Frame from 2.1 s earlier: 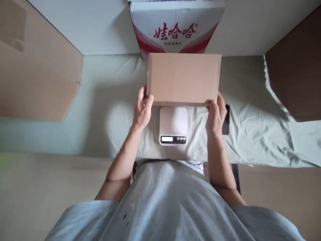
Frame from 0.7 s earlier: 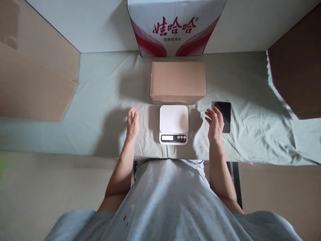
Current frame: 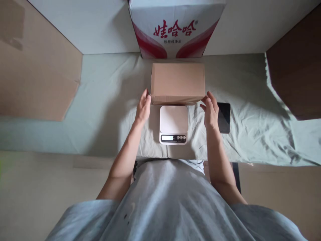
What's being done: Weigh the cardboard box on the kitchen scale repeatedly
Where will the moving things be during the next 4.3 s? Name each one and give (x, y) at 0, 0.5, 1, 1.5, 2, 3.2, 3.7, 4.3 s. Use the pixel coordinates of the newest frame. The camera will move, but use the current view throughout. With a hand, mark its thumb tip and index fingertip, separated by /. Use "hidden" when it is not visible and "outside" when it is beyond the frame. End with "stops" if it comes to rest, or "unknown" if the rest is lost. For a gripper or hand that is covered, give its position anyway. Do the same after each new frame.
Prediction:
small brown cardboard box: (178, 83) (181, 75) (182, 104) (179, 111) (179, 111) (186, 85) (180, 79) (178, 83)
left hand: (150, 95)/(148, 89) (152, 88)/(151, 81) (153, 120)/(150, 108) (152, 127)/(150, 114) (144, 126)/(142, 114) (153, 106)/(150, 91) (156, 90)/(152, 82) (148, 99)/(145, 93)
right hand: (208, 99)/(207, 92) (211, 93)/(205, 85) unknown

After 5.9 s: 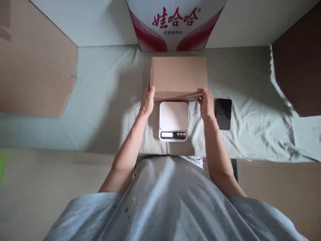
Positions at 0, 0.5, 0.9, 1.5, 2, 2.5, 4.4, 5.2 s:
small brown cardboard box: (179, 78) (183, 83) (181, 107) stops
left hand: (153, 86)/(155, 80) (147, 105)/(145, 91) (148, 125)/(148, 110) (150, 126)/(149, 112) (133, 118)/(134, 106) (141, 121)/(141, 108) (146, 86)/(144, 81) (152, 117)/(153, 112)
right hand: (205, 89)/(200, 83) (219, 112)/(213, 98) (212, 129)/(209, 117) (212, 129)/(208, 117) (227, 126)/(223, 111) (221, 127)/(218, 113) (213, 89)/(212, 82) (208, 116)/(209, 108)

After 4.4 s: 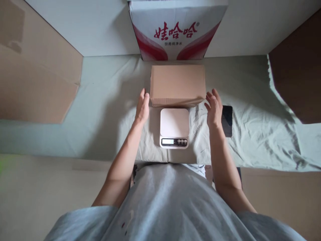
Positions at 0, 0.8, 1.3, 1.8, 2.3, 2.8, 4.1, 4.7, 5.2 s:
small brown cardboard box: (178, 85) (178, 85) (177, 85) (185, 76) (178, 110) (180, 114) (180, 114) (184, 97) (179, 80)
left hand: (147, 93)/(145, 88) (153, 124)/(153, 118) unknown
right hand: (213, 97)/(212, 90) (209, 123)/(210, 114) (205, 94)/(204, 85) (213, 96)/(215, 81) (207, 129)/(210, 114) (208, 132)/(211, 118) (219, 132)/(214, 120) (218, 120)/(215, 107) (207, 95)/(205, 88)

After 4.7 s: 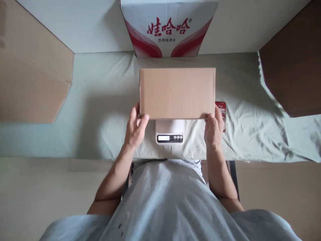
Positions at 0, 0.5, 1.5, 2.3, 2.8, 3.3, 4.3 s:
small brown cardboard box: (178, 94) (173, 77) (172, 82) (172, 82) (176, 73) (176, 104) (174, 110)
left hand: (148, 114)/(144, 101) (150, 90)/(148, 84) (138, 117)/(137, 112) (144, 96)/(145, 92) (142, 93)/(145, 89) (143, 124)/(142, 117) (124, 124)/(126, 116)
right hand: (210, 114)/(208, 103) (200, 91)/(198, 84) (206, 116)/(203, 112) (200, 97)/(200, 89) (207, 96)/(204, 85) unknown

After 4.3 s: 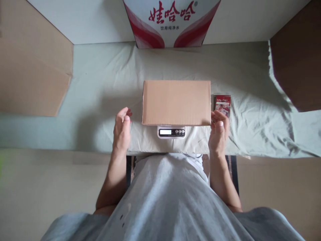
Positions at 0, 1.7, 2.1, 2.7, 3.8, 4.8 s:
small brown cardboard box: (177, 103) (182, 63) (176, 73) (175, 73) (181, 74) (176, 105)
left hand: (126, 116)/(127, 108) (149, 81)/(146, 72) (152, 82)/(149, 77) (141, 99)/(139, 95) (144, 95)/(141, 81) (133, 119)/(134, 109)

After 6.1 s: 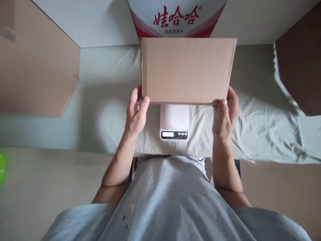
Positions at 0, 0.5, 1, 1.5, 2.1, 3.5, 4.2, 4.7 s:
small brown cardboard box: (187, 71) (180, 75) (179, 77) (179, 77) (181, 70) (180, 108) (180, 108) (186, 71)
left hand: (147, 100)/(145, 86) (155, 85)/(153, 82) (147, 99)/(146, 95) (148, 105)/(148, 102) (150, 76)/(152, 76) (133, 118)/(132, 107) (149, 124)/(146, 114) (153, 93)/(148, 81)
right hand: (224, 104)/(221, 89) (207, 88)/(206, 79) (208, 103)/(208, 97) (203, 108)/(203, 103) (208, 82)/(207, 72) (232, 125)/(228, 112) (214, 126)/(215, 113) (215, 96)/(218, 85)

